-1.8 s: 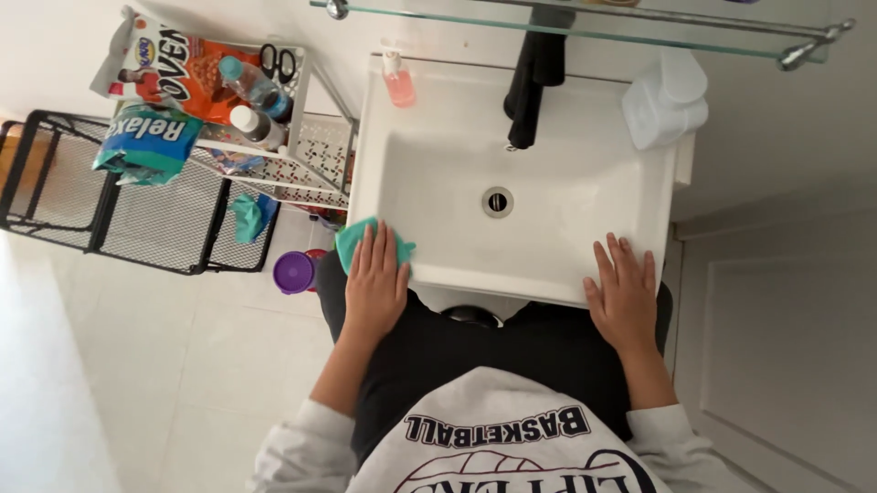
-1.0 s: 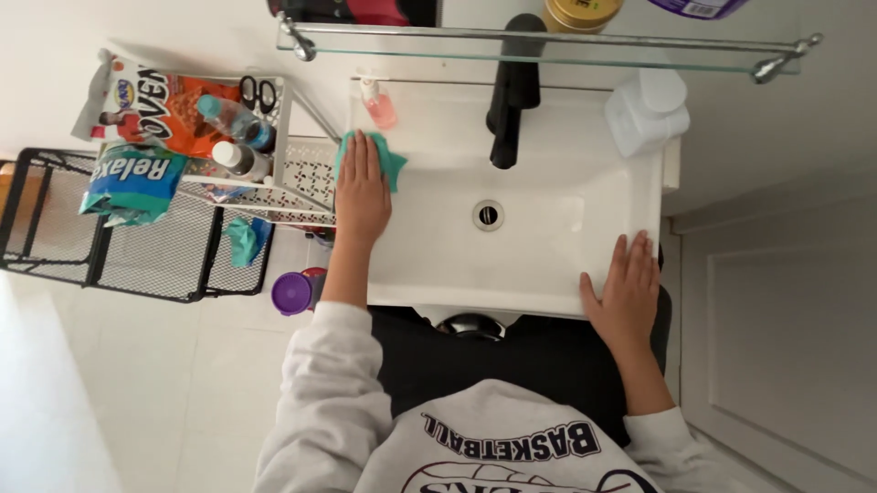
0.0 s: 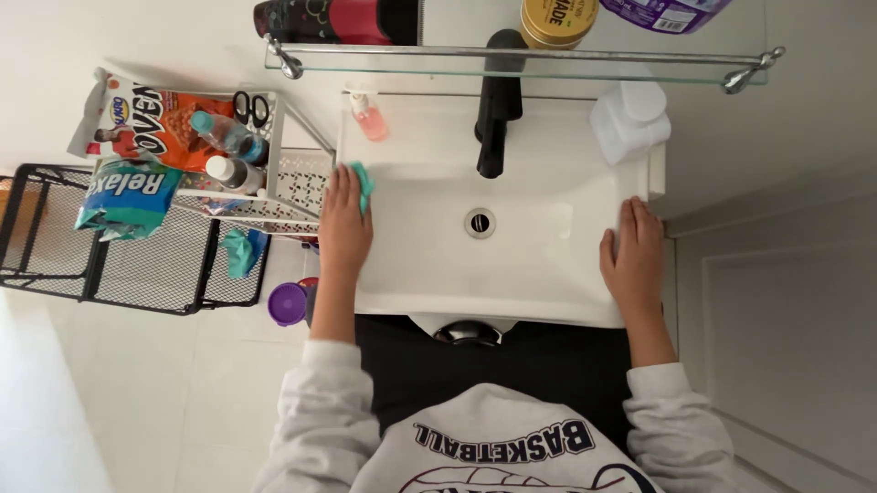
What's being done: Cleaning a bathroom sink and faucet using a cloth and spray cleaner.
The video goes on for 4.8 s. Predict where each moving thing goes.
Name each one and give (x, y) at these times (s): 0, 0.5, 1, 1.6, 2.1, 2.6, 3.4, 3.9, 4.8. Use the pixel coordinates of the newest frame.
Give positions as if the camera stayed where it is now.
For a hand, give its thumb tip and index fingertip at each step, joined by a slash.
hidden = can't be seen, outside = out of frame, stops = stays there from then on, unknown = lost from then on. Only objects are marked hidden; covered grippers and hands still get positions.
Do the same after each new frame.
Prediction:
teal cleaning cloth: (355, 186) (359, 203) (356, 133) (358, 127) (374, 167) (441, 136) (429, 129) (446, 143) (515, 214)
left hand: (365, 203)/(347, 167) (369, 227)/(360, 193) (363, 153)/(356, 119) (371, 151)/(359, 113) (399, 188)/(389, 152) (458, 159)/(457, 120) (458, 145)/(440, 109) (471, 174)/(465, 134) (487, 228)/(476, 208)
right hand: (609, 231)/(625, 203) (610, 229)/(626, 200) (609, 228)/(626, 202) (609, 227)/(626, 201) (607, 227)/(625, 200) (609, 229)/(625, 205) (609, 228)/(625, 203) (608, 226)/(624, 201) (524, 205)/(523, 191)

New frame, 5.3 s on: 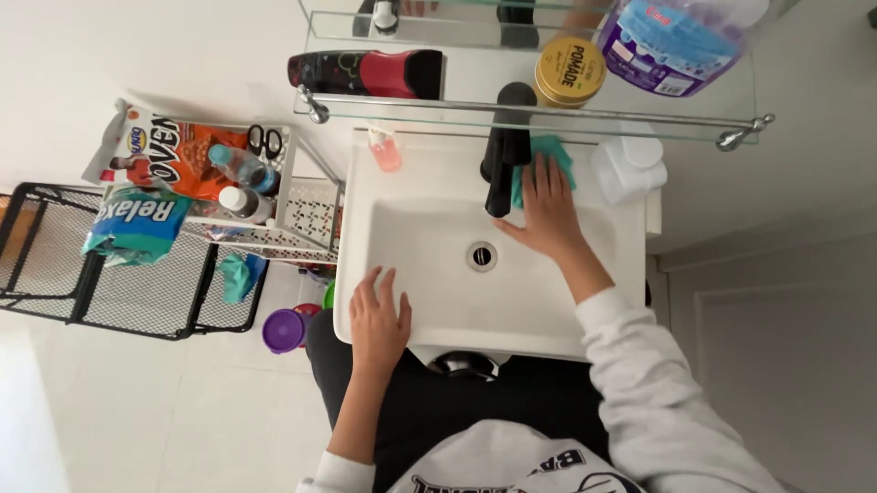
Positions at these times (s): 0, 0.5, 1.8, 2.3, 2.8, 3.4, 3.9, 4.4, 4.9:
teal cleaning cloth: (543, 167) (550, 176) (604, 339) (417, 326) (445, 318) (535, 324) (443, 317) (368, 204) (360, 236)
left hand: (404, 296)/(391, 269) (404, 297)/(389, 275) (400, 296)/(378, 271) (307, 309)/(300, 286) (335, 307)/(323, 291) (346, 265)/(316, 250) (322, 278)/(316, 266) (313, 279)/(314, 271) (313, 279)/(317, 266)
right hand: (498, 219)/(525, 163) (522, 210)/(536, 168) (584, 369)/(590, 334) (405, 356)/(395, 316) (427, 343)/(434, 313) (513, 342)/(518, 316) (433, 352)/(426, 319) (353, 247)/(346, 211) (353, 284)/(337, 254)

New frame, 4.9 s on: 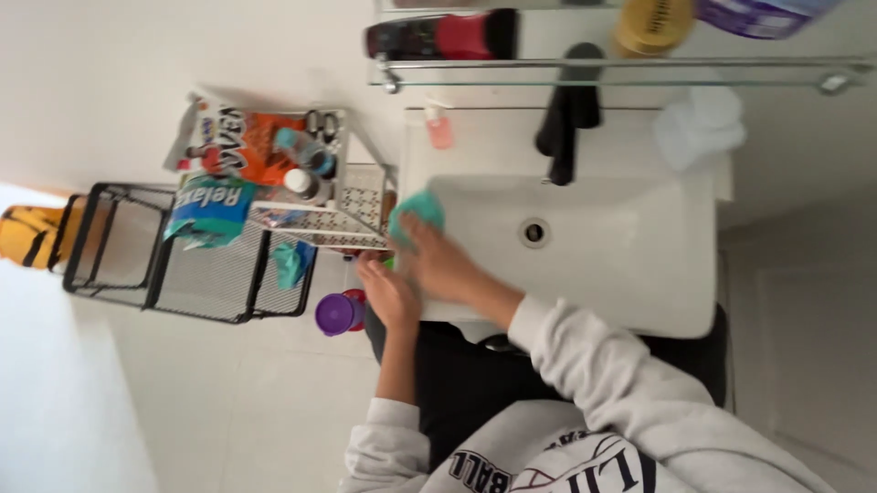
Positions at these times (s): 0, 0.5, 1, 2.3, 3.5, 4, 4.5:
teal cleaning cloth: (415, 219) (537, 298) (657, 288) (691, 241) (501, 295) (592, 304) (589, 310)
left hand: (373, 261)/(373, 250) (374, 250)/(364, 249) (367, 246)/(360, 254) (376, 249)/(366, 254) (378, 254)/(368, 255) (379, 254)/(369, 257) (399, 254)/(379, 251)
right hand: (409, 267)/(394, 237) (528, 350)/(514, 320) (640, 312)/(674, 275) (669, 267)/(693, 232) (496, 305)/(498, 297) (589, 310)/(591, 313) (584, 306)/(596, 314)

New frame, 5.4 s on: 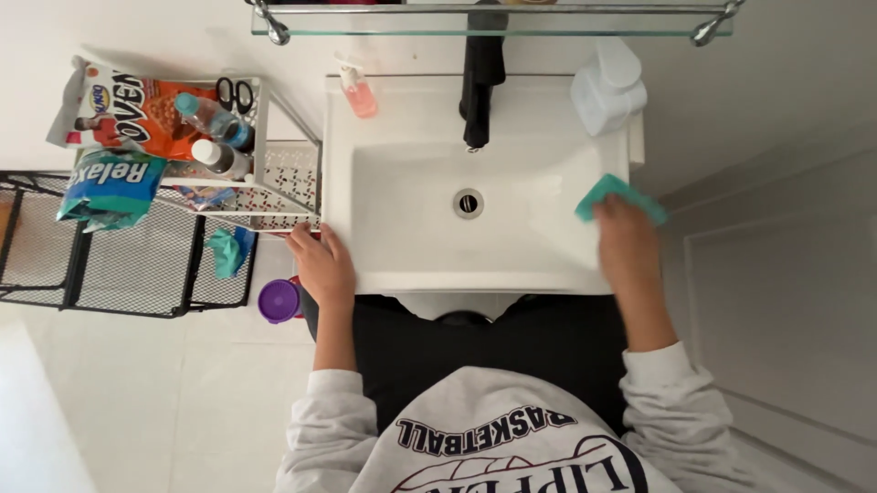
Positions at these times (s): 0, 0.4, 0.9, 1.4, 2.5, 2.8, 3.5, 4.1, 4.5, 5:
teal cleaning cloth: (617, 201) (654, 194) (615, 143) (493, 170) (376, 210) (461, 263) (488, 273) (541, 194) (546, 229) (410, 263)
right hand: (606, 215)/(598, 201) (641, 217)/(638, 197) (598, 164)/(604, 148) (483, 179)/(483, 159) (388, 226)/(370, 219) (469, 275)/(454, 269) (514, 298)/(478, 278) (550, 218)/(534, 207) (551, 243)/(540, 244) (434, 273)/(405, 265)

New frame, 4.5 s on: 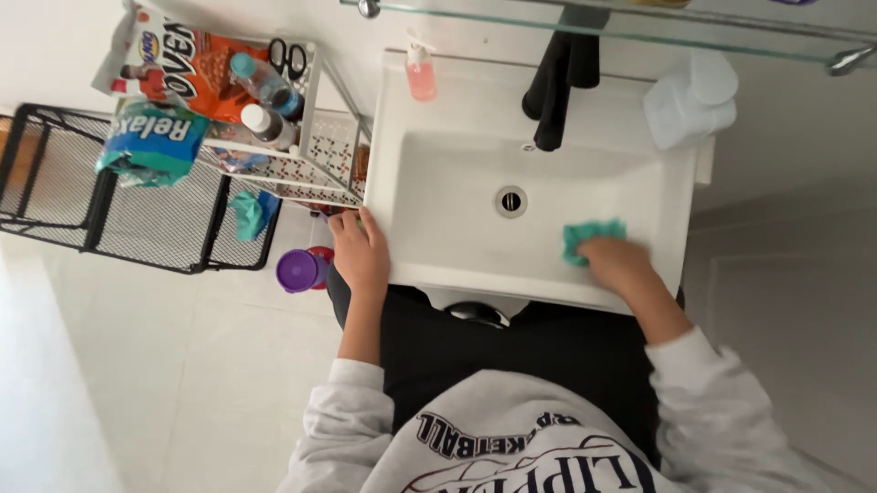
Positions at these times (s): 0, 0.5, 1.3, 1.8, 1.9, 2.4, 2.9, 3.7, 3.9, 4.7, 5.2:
teal cleaning cloth: (592, 241) (452, 261) (404, 242) (469, 97) (464, 99) (481, 99) (579, 115) (650, 187) (648, 237) (675, 298) (546, 308)
right hand: (595, 257)/(582, 255) (475, 275)/(446, 263) (421, 260)/(396, 246) (477, 127)/(466, 98) (464, 132)/(450, 102) (489, 131)/(466, 103) (574, 139)/(560, 118) (653, 212)/(641, 193) (654, 266)/(640, 244) (679, 331)/(673, 300) (570, 313)/(560, 291)

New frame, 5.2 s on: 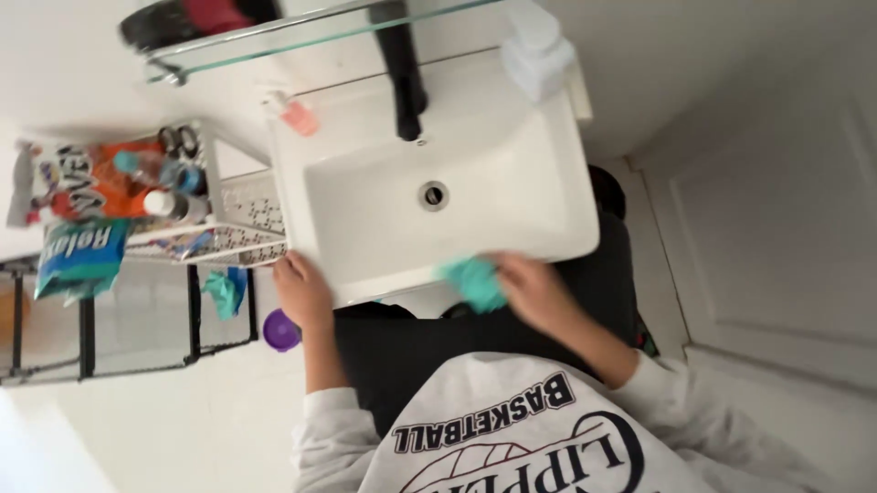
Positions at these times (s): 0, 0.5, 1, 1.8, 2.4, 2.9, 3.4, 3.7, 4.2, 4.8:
teal cleaning cloth: (474, 282) (466, 275) (297, 267) (295, 222) (398, 285) (535, 243) (566, 201) (548, 142) (555, 206) (438, 270)
left hand: (293, 251)/(295, 258) (286, 258)/(290, 263) (255, 291)/(274, 254) (287, 273)/(260, 253) (376, 271)/(350, 242) (493, 280)/(475, 236) (520, 281)/(508, 243) (509, 278)/(496, 238) (370, 254)/(347, 235) (361, 264)/(338, 250)
right hand: (497, 280)/(482, 263) (455, 316)/(444, 270) (303, 295)/(283, 261) (295, 253)/(280, 216) (402, 311)/(385, 283) (523, 269)/(521, 240) (540, 226)/(559, 186) (525, 170)/(550, 128) (543, 229)/(563, 192) (439, 292)/(423, 265)

